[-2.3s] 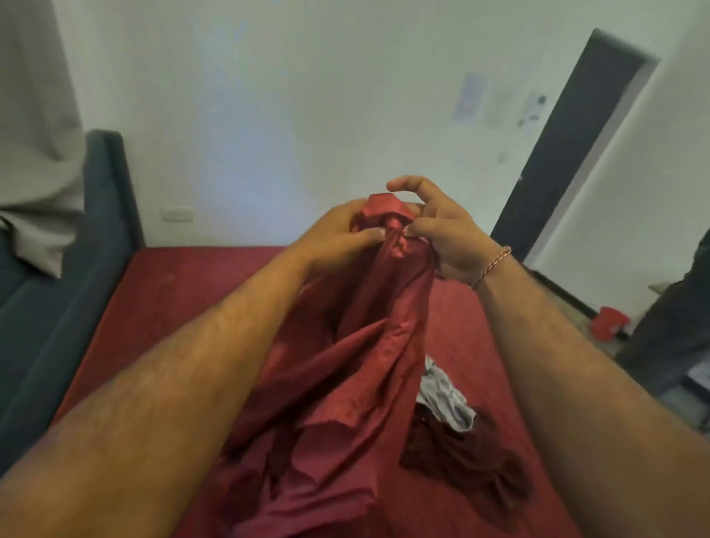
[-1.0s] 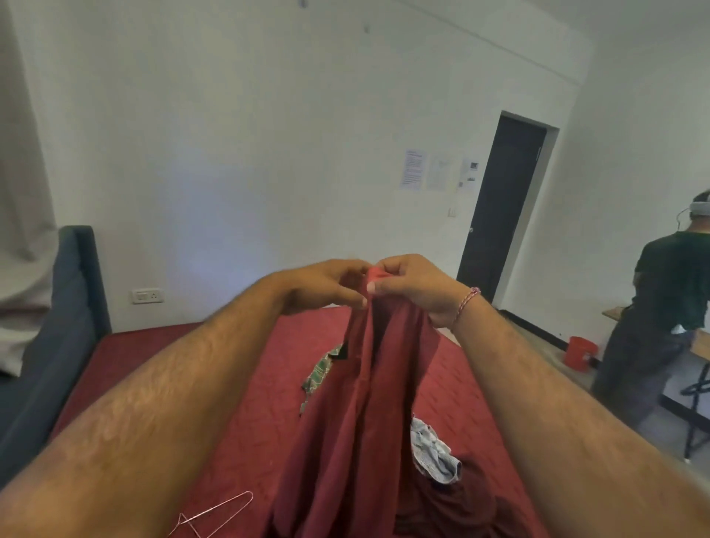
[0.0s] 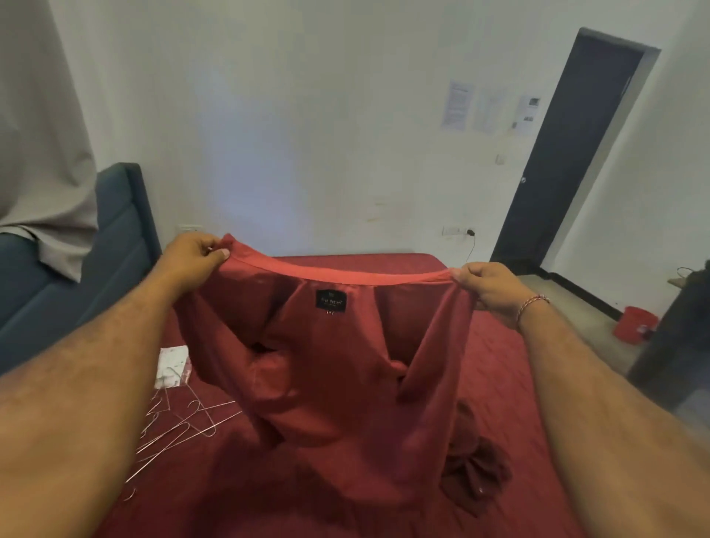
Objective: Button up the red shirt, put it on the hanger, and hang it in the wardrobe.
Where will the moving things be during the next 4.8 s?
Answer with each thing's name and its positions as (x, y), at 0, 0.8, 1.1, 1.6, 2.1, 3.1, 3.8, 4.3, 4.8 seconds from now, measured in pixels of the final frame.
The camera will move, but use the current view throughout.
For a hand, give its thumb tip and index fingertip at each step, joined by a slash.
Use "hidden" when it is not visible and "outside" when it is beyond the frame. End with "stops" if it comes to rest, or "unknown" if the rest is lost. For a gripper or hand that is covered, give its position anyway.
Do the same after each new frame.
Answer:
red shirt: (333, 383) (269, 393) (267, 409) (257, 410) (255, 438) outside outside outside outside
left hand: (226, 253)/(230, 253) (115, 288)/(119, 282) (121, 287)/(114, 289) (140, 295)/(143, 294) (148, 326)/(154, 325) (274, 536)/(279, 525) (274, 528)/(274, 530) (279, 532)/(279, 534) (277, 527)/(277, 528)
right hand: (450, 272)/(463, 288) (401, 307)/(410, 313) (383, 306)/(383, 308) (356, 316)/(355, 316) (340, 355)/(338, 359) outside (283, 531)/(281, 537) (286, 533)/(284, 537) (284, 529)/(283, 527)

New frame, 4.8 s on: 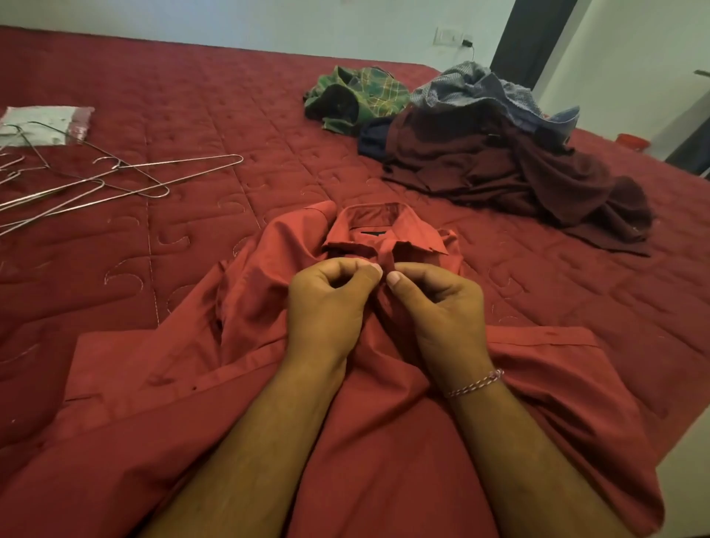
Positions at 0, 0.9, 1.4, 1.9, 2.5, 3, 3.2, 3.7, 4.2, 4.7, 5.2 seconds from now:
red shirt: (372, 383) (379, 396) (382, 396) (385, 394) (386, 400) (382, 399) (385, 401) (385, 402) (379, 399) (374, 436) (398, 426)
left hand: (379, 270)/(380, 272) (385, 283)/(393, 286) (391, 281)/(400, 289) (382, 277)/(396, 286) (391, 282)/(400, 277) (393, 287)/(403, 287) (392, 290)/(405, 301) (392, 283)/(406, 293) (389, 284)/(402, 289) (323, 350)/(319, 343) (312, 266)/(322, 265)
right hand: (390, 279)/(390, 271) (404, 289)/(397, 272) (396, 295)/(397, 275) (398, 297)/(401, 276) (398, 296)/(407, 288) (405, 300)/(420, 291) (409, 303)/(423, 293) (411, 295)/(419, 285) (411, 290)/(416, 296) (446, 355)/(447, 353) (512, 300)/(509, 290)

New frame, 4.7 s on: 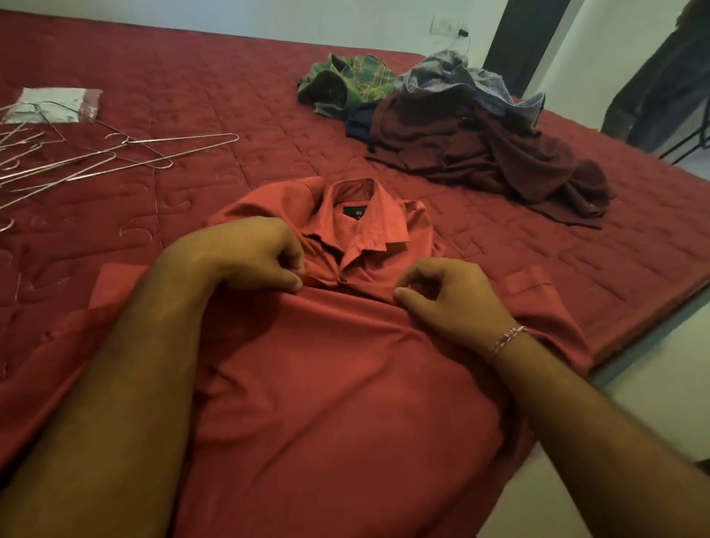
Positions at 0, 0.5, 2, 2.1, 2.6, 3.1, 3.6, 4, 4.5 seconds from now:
red shirt: (338, 355) (352, 337) (334, 320) (332, 324) (333, 325) (325, 330) (336, 335) (348, 337) (349, 348)
left hand: (299, 288)/(295, 282) (285, 210)/(293, 209) (401, 278)/(401, 268) (406, 274)/(412, 281) (418, 291)/(410, 293) (403, 288)/(405, 296) (416, 301)/(422, 312) (422, 308)/(430, 321) (426, 318)/(431, 329)
right hand: (400, 294)/(400, 292) (450, 244)/(447, 236) (419, 293)/(421, 286) (416, 297)/(419, 290) (423, 290)/(427, 294) (416, 299)/(423, 292) (433, 316)/(434, 302) (452, 318)/(434, 305) (431, 331)/(435, 312)

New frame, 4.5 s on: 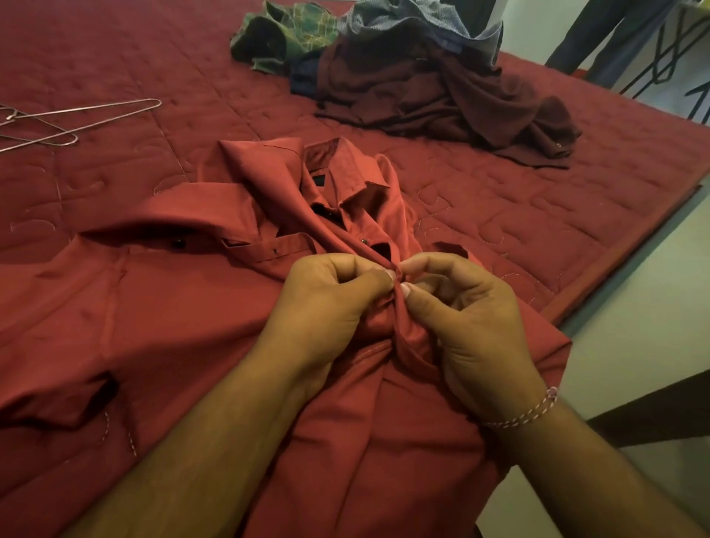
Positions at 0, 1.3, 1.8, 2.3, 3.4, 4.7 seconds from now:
red shirt: (305, 327) (322, 331) (360, 336) outside (348, 222) (335, 246)
left hand: (393, 281)/(397, 292) (376, 239)/(373, 268) (318, 180)/(309, 179) outside (415, 301)/(419, 307) (404, 303)/(414, 319)
right hand: (398, 295)/(401, 273) (415, 287)/(411, 287) (501, 193)/(514, 202) outside (431, 298)/(442, 290) (420, 321)/(419, 299)

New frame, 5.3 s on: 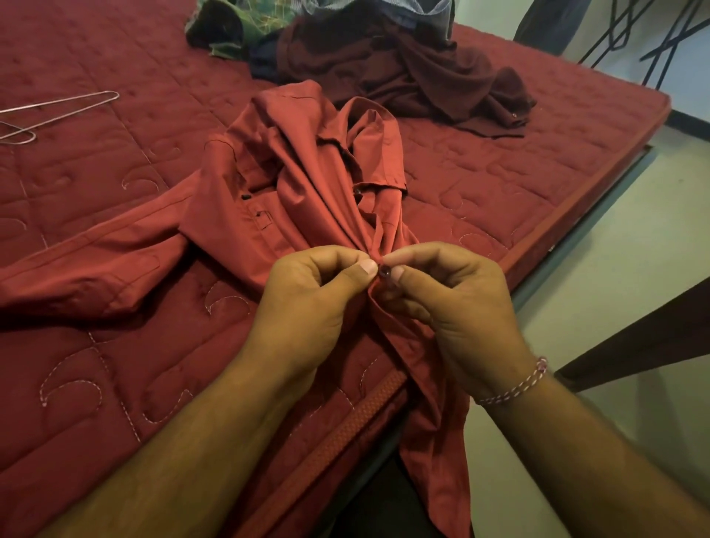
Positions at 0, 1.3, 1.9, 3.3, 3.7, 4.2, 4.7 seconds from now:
red shirt: (300, 222) (317, 1) (273, 229) (312, 238) (311, 254) (298, 248) (286, 253)
left hand: (366, 264)/(378, 275) outside (320, 262)/(317, 239) (349, 278)/(350, 258) (356, 280)/(357, 276) (345, 271)/(346, 291) (346, 264)/(347, 282)
right hand: (392, 274)/(388, 264) outside (348, 244)/(348, 249) (356, 276)/(362, 269) (368, 276)/(377, 266) (361, 281)/(359, 268) (358, 268)/(350, 263)

